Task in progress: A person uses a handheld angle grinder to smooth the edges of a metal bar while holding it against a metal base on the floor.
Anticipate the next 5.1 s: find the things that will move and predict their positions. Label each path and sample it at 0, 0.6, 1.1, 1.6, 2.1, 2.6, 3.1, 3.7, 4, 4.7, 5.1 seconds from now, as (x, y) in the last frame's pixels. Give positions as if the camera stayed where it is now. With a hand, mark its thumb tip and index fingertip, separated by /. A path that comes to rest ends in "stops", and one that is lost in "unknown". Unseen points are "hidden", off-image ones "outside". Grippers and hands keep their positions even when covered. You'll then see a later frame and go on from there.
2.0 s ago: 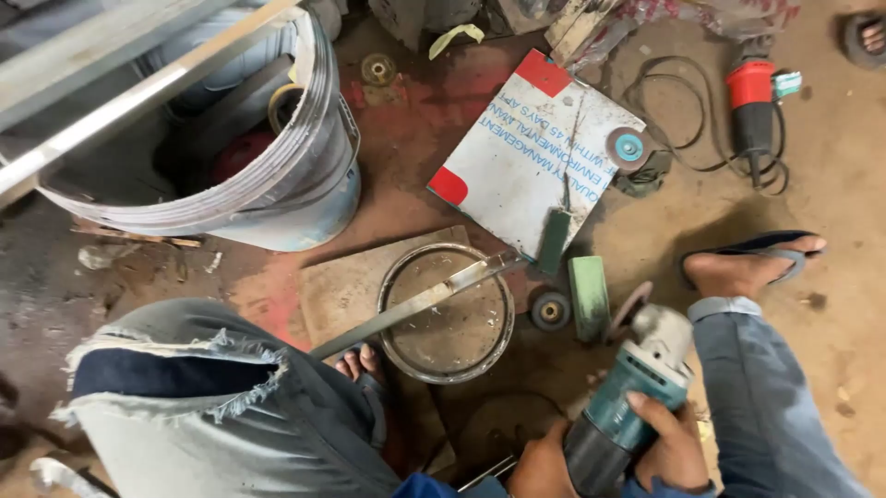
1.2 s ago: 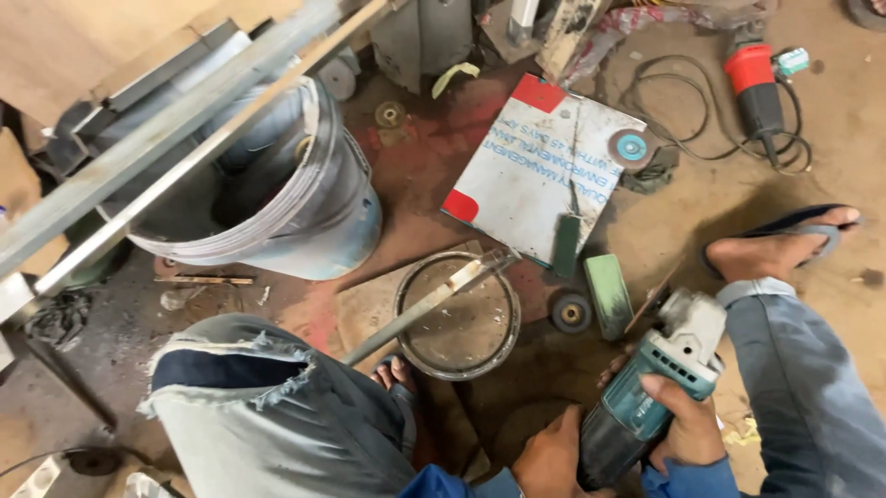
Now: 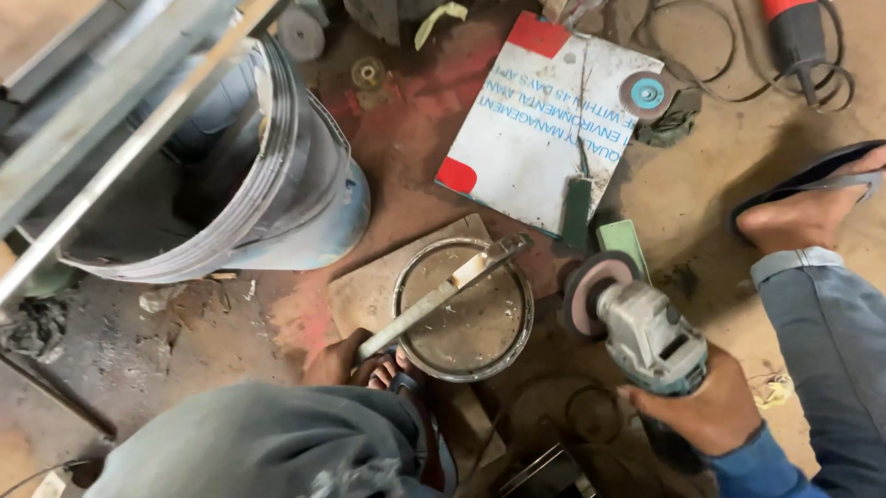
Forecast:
teal and silver angle grinder: (648, 346) (699, 357) (638, 362) (606, 344) (624, 346) (610, 350) (647, 359) (659, 355) (625, 354) (613, 342) (611, 342)
left hand: (385, 358)/(373, 348) (371, 330)/(355, 313) (374, 329)/(345, 326) (374, 336)/(343, 329) (373, 337)/(344, 328) (375, 340)/(344, 330) (371, 334)/(345, 328) (369, 327)/(353, 321) (371, 330)/(347, 328) stops
right hand: (630, 387)/(645, 357) (668, 389)/(689, 347) (627, 405)/(622, 359) (609, 397)/(599, 354) (627, 389)/(614, 347) (614, 399)/(597, 354) (638, 399)/(631, 348) (656, 405)/(650, 336) (621, 403)/(612, 355) (618, 396)/(604, 349) (616, 395)/(598, 342)

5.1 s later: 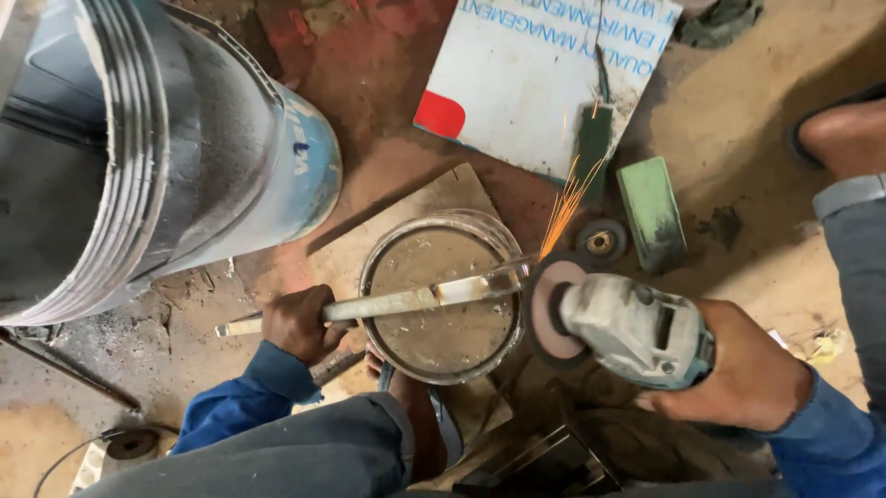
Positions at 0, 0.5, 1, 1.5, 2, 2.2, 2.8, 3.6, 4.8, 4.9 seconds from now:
teal and silver angle grinder: (634, 332) (652, 326) (624, 327) (630, 324) (660, 323) (641, 325) (633, 322) (624, 333) (646, 326) (625, 325)
right hand: (637, 400)/(618, 330) (654, 389)/(637, 350) (632, 390)/(613, 341) (630, 385)/(623, 352) (660, 380)/(644, 311) (638, 381)/(625, 327) (637, 381)/(636, 357) (633, 395)/(622, 310) (662, 389)/(643, 319) (645, 395)/(623, 332)

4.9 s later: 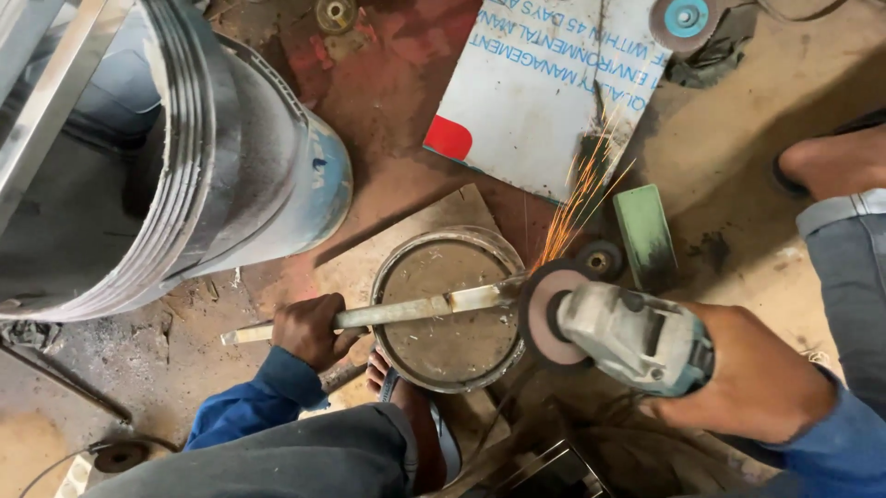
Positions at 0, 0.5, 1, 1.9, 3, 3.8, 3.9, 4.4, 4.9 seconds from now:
teal and silver angle grinder: (629, 336) (639, 336) (624, 337) (628, 335) (626, 336) (658, 337) (660, 338) (687, 332) (668, 335)
right hand: (648, 402)/(627, 343) (646, 397)/(645, 368) (632, 399)/(609, 330) (637, 395)/(618, 356) (626, 390)/(607, 342) (673, 404)/(664, 320) (671, 404)/(667, 334) (702, 402)/(702, 332) (675, 405)/(673, 352)

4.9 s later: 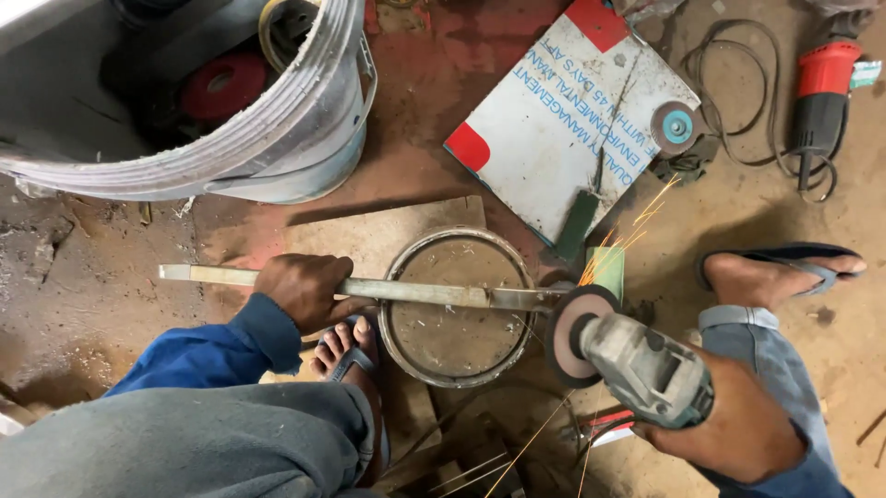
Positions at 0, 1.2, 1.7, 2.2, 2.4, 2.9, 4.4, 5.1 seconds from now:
right hand: (638, 427)/(643, 382) (643, 424)/(652, 397) (663, 438)/(671, 359) (670, 441)/(677, 353) (675, 447)/(672, 347) (678, 443)/(680, 345) (673, 435)/(676, 362) (657, 427)/(668, 376)

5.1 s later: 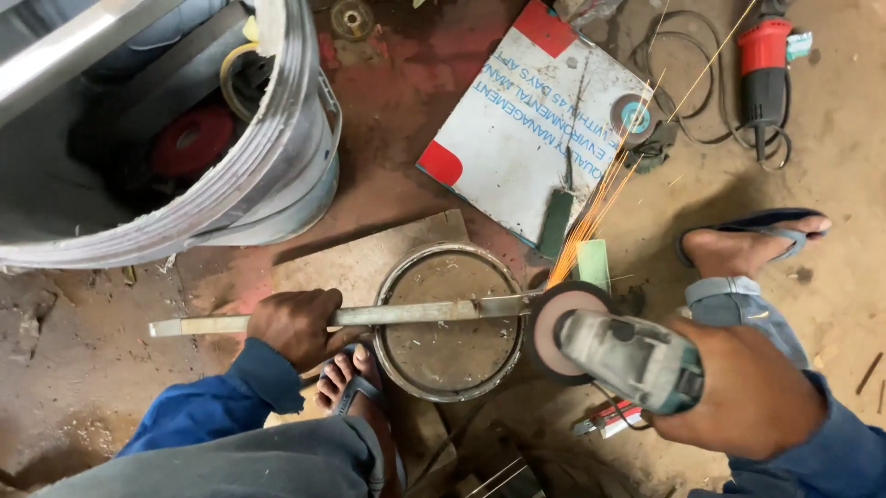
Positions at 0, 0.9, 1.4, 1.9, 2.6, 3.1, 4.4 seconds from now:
teal and silver angle grinder: (627, 357) (630, 359) (656, 361) (625, 366) (638, 359) (674, 357) (645, 365)
right hand: (656, 414)/(660, 362) (657, 419)/(651, 353) (680, 419)/(671, 355) (652, 429)/(652, 364) (671, 423)/(686, 370) (696, 429)/(698, 355) (676, 427)/(681, 366)

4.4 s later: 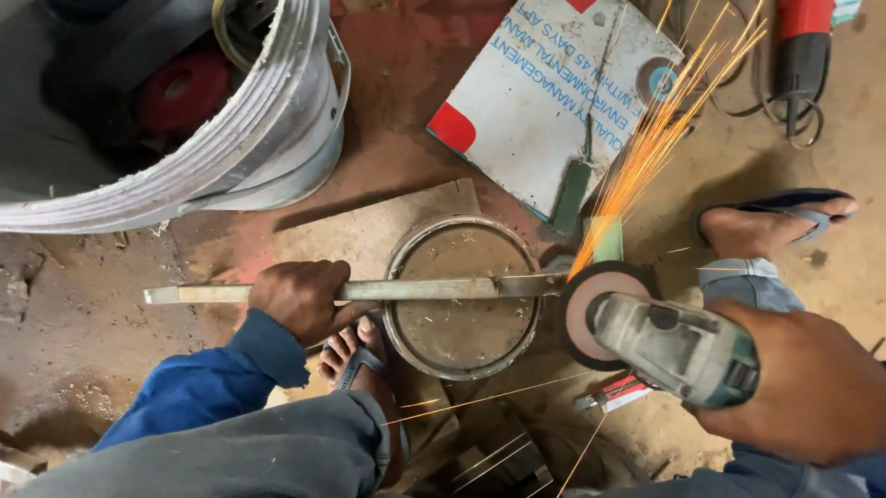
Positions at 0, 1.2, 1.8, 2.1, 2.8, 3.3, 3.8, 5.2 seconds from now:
teal and silver angle grinder: (670, 347) (687, 335) (672, 348) (657, 341) (651, 341) (661, 337) (691, 337) (691, 329)
long metal bar with curved end: (357, 289) (371, 292) (367, 292) (362, 292) (360, 291) (368, 289) (372, 287) (377, 288)
right hand: (700, 411)/(708, 350) (702, 395)/(710, 339) (701, 404)/(718, 357) (695, 401)/(697, 343) (680, 402)/(698, 347) (688, 403)/(679, 345) (711, 396)/(717, 343) (709, 397)/(716, 337)

